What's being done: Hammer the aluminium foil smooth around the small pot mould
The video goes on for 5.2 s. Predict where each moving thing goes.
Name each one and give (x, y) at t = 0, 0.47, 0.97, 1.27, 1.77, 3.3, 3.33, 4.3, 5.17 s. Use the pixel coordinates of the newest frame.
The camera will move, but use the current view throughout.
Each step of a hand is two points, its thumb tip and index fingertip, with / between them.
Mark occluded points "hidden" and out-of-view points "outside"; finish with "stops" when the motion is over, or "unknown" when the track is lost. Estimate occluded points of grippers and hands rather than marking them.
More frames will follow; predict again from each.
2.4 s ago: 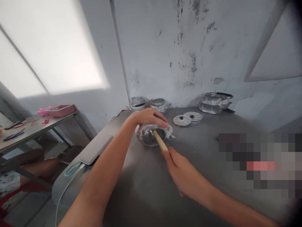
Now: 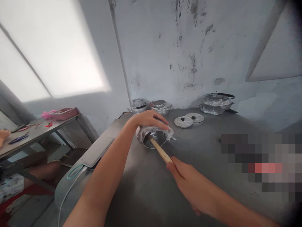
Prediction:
wooden-handled hammer: (168, 161) (170, 158) (170, 158) (169, 161) (168, 161) (169, 157) (169, 156) (177, 143) (176, 142)
left hand: (168, 129)/(169, 126) (168, 129)/(169, 126) (168, 129)/(169, 126) (168, 129)/(169, 126) (168, 129)/(169, 126) (170, 129)/(170, 128) (171, 128)/(170, 127) (164, 121)/(163, 123) (164, 123)/(164, 128)
right hand: (170, 163)/(170, 176) (175, 161)/(174, 174) (174, 162)/(173, 175) (172, 165)/(172, 180) (170, 165)/(171, 179) (171, 159)/(172, 171) (172, 158)/(173, 169) (203, 148)/(176, 144) (200, 153)/(177, 143)

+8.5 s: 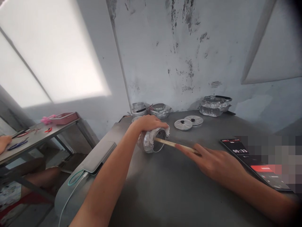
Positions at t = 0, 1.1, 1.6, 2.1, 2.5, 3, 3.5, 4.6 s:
wooden-handled hammer: (178, 146) (179, 145) (186, 145) (182, 148) (184, 143) (182, 144) (181, 145) (176, 144)
left hand: (165, 127)/(164, 131) (166, 126)/(163, 130) (163, 125)/(163, 127) stops
right hand: (204, 154)/(180, 145) (209, 153)/(183, 146) (218, 155)/(189, 145) (216, 158)/(186, 149) (216, 155)/(188, 144) (216, 155)/(186, 144) (214, 154)/(186, 144) (197, 151)/(173, 143)

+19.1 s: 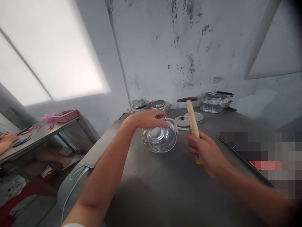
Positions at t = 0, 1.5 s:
small foil-covered pot: (159, 136) (155, 122)
wooden-handled hammer: (194, 128) (198, 122)
left hand: (169, 126)/(170, 120) (162, 126)/(158, 108)
right hand: (183, 134)/(191, 138) (203, 129)/(210, 133)

